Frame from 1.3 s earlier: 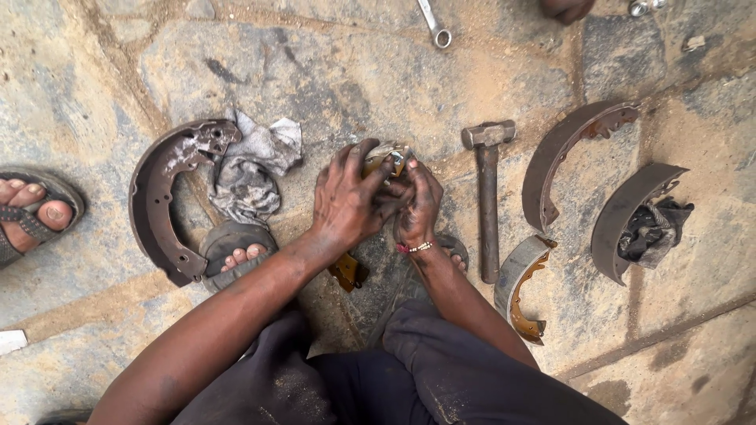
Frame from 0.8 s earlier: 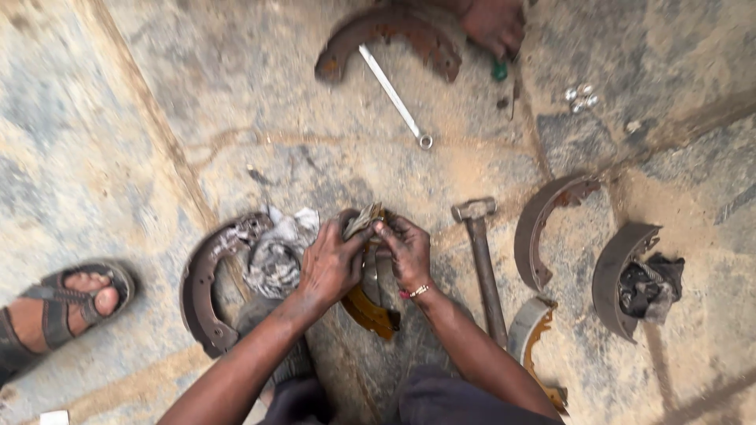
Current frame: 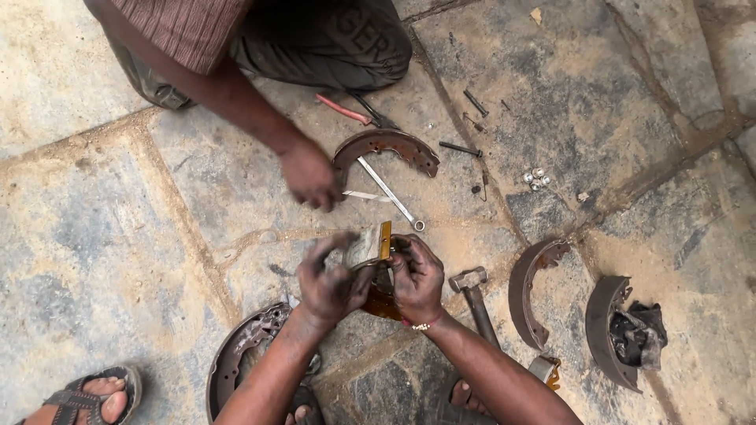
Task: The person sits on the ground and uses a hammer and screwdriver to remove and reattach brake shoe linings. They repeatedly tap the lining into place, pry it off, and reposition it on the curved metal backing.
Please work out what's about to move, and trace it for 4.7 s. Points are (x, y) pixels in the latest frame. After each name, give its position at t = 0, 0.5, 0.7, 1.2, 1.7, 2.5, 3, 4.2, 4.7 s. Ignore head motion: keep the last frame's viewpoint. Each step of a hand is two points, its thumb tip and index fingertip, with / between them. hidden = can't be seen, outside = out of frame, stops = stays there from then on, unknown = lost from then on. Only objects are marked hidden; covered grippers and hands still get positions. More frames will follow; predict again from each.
yellow brake shoe with metal lever: (376, 274) (363, 293) (363, 313) (368, 288) (369, 279) (361, 310) (352, 316) (347, 326) (346, 322)
left hand: (370, 256)/(344, 258) (356, 266)/(341, 228) (352, 269)/(349, 242) (355, 261)/(333, 231) (358, 269)/(333, 242) (336, 278)/(323, 256) (327, 277)/(334, 250) (328, 283)/(325, 274) (330, 297)/(323, 292)
right hand: (393, 251)/(391, 236) (370, 256)/(365, 253) (368, 260)/(364, 254) (365, 247)/(357, 248) (367, 257)/(357, 254) (351, 264)/(344, 261) (350, 273)/(345, 263) (355, 293)/(354, 280) (336, 276)/(332, 262)

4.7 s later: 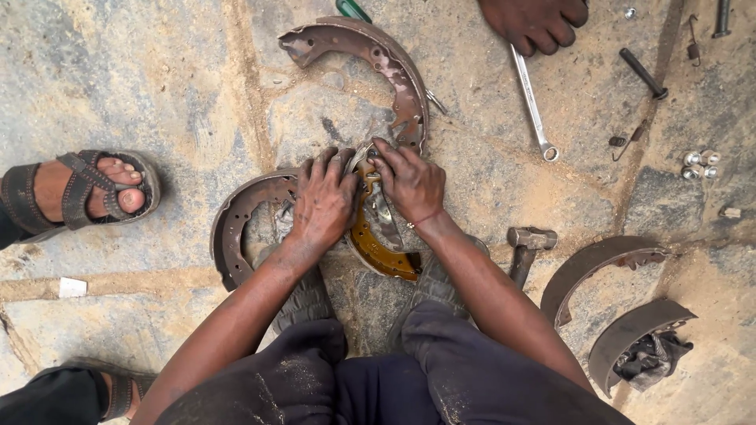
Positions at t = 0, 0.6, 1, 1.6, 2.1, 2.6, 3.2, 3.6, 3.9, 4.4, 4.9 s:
right hand: (376, 163)/(378, 144) (377, 157)/(385, 143) (372, 155)/(380, 142) (370, 160)/(384, 144) (367, 163)/(380, 152) (379, 157)/(380, 144) (373, 161)/(380, 142) (370, 165)/(371, 150) (371, 170)/(369, 153) (371, 163)/(375, 150) (375, 181)/(393, 155)

